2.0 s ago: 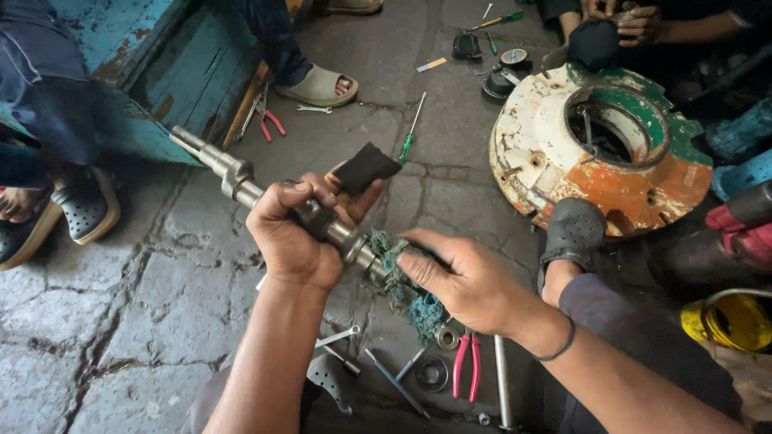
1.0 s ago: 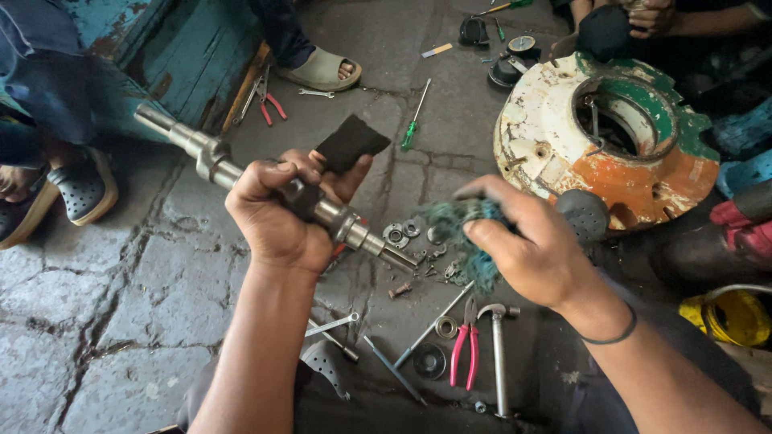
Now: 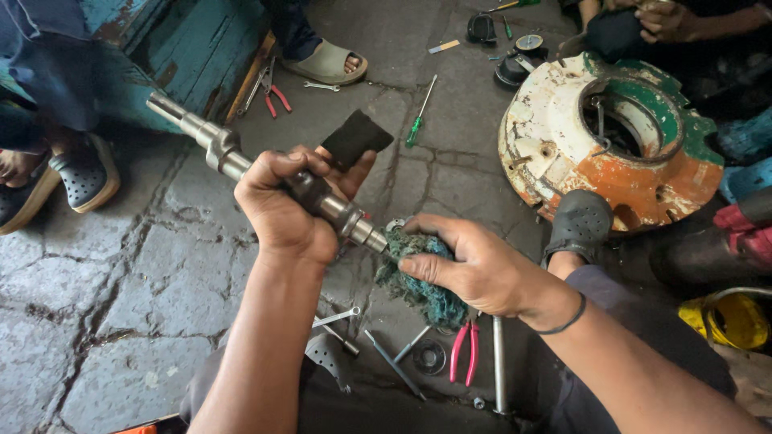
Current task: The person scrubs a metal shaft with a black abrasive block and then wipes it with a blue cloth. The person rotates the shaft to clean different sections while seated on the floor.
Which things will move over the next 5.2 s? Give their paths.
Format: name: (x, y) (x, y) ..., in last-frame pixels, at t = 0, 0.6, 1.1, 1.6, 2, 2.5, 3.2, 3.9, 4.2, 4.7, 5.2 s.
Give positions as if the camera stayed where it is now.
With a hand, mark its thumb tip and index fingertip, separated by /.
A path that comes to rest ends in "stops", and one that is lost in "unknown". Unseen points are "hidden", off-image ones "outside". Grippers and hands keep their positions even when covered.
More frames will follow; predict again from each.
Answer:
frayed blue-green rag: (422, 277) (418, 279) (417, 277) (421, 275) (422, 267) (478, 238) (454, 262) (433, 263) (429, 251) stops
left hand: (290, 159)/(302, 165) (293, 156)/(300, 164) (283, 148)/(295, 157) (287, 151)/(298, 158) (296, 152)/(307, 161) (274, 157)/(296, 161) (281, 163)/(302, 164) (291, 156)/(299, 159) (297, 158)/(302, 160) (300, 160)/(308, 164) (303, 161)/(307, 164)
right hand: (401, 264)/(393, 253) (404, 268)/(396, 260) (410, 261)/(394, 248) (411, 259)/(396, 247) (404, 244)/(402, 248) (501, 186)/(475, 203) (456, 241)/(423, 231) (407, 251)/(421, 235) (404, 251)/(417, 232) (409, 254)/(414, 237) (414, 257)/(421, 241)

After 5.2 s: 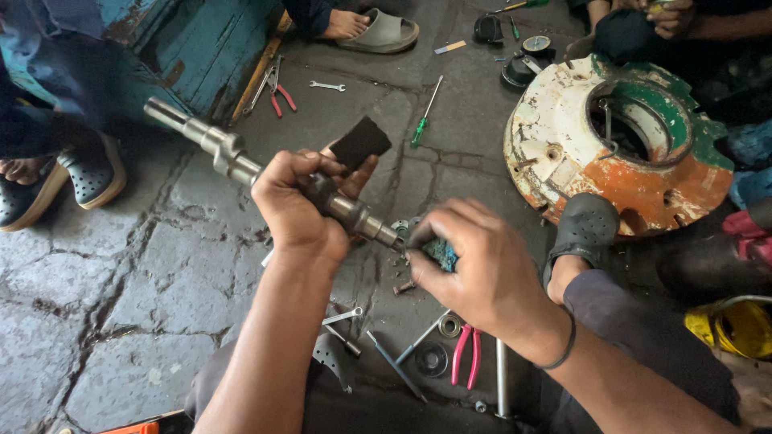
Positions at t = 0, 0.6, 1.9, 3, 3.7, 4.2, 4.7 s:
steel crankshaft: (293, 182) (301, 181) (311, 187) (286, 184) (282, 178) (290, 180) (304, 188)
black abrasive paper: (359, 143) (367, 140) (366, 141) (344, 128) (357, 134) (354, 134) (368, 144)
frayed blue-green rag: (434, 248) (436, 295) (435, 295) (480, 270) (396, 256) (401, 255) (412, 254)
left hand: (306, 159)/(310, 163) (308, 160)/(316, 164) (306, 161)/(313, 165) (263, 162)/(288, 169) (283, 164)/(308, 165) (283, 163)/(301, 163) (302, 163)/(314, 169)
right hand: (416, 256)/(423, 240) (414, 259)/(407, 261) (412, 249)/(405, 252) (481, 217)/(452, 229) (398, 274)/(388, 238) (407, 266)/(397, 235) (401, 249)/(403, 235)

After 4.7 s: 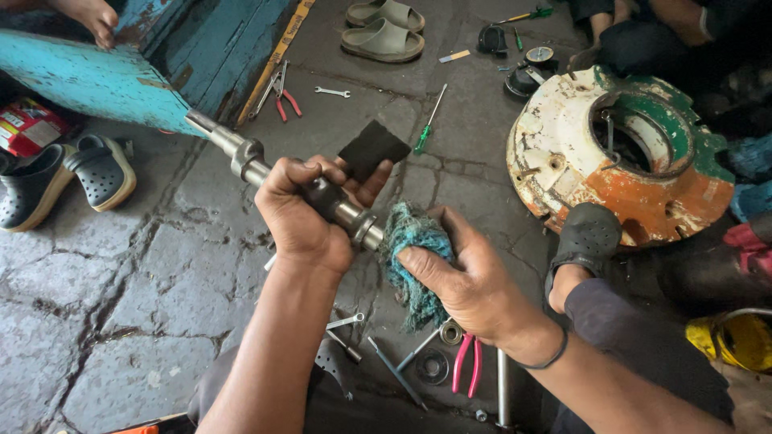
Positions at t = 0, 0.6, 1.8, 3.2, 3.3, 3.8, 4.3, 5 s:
steel crankshaft: (309, 193) (292, 186) (311, 195) (312, 192) (309, 195) (314, 191) (293, 196) (302, 194)
black abrasive paper: (373, 149) (364, 143) (384, 149) (365, 145) (360, 145) (373, 150) (341, 133) (356, 132)
frayed blue-green rag: (416, 260) (405, 214) (391, 231) (428, 239) (413, 257) (434, 246) (536, 212) (564, 211)
left hand: (307, 168)/(318, 174) (311, 166)/(320, 170) (317, 176)/(332, 179) (305, 168)/(313, 172) (302, 168)/(311, 175) (314, 169)/(322, 175) (263, 171)/(286, 175) (271, 171)/(299, 174)
right hand: (404, 256)/(407, 241) (420, 233)/(426, 187) (396, 248)/(396, 225) (425, 249)/(418, 233) (422, 275)/(425, 239) (432, 257)/(415, 223) (549, 236)/(527, 196) (555, 243)/(577, 207)

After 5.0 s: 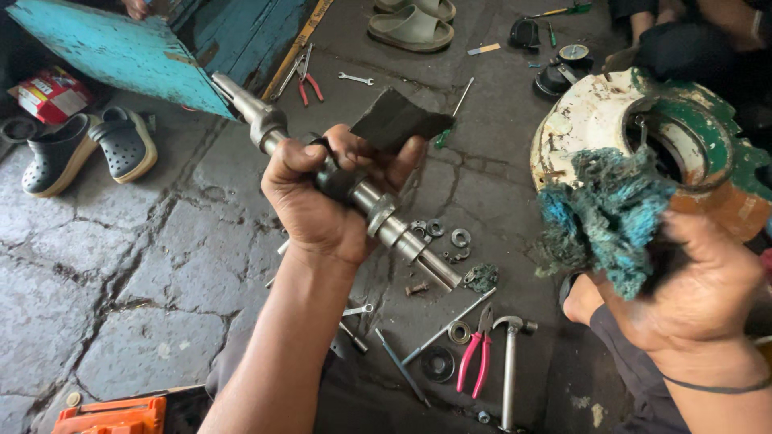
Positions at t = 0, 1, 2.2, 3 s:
steel crankshaft: (338, 181) (340, 179) (293, 178) (363, 184)
black abrasive paper: (398, 122) (418, 135) (351, 169) (456, 175)
frayed blue-green rag: (603, 219) (491, 261) (562, 281) (433, 282)
left hand: (309, 155)/(336, 160) (335, 160)/(360, 161) (208, 137)/(284, 202) (355, 157)/(401, 195)
right hand: (589, 252)/(618, 217) (534, 260)/(500, 256) (598, 242)/(531, 240) (443, 251)/(415, 269)

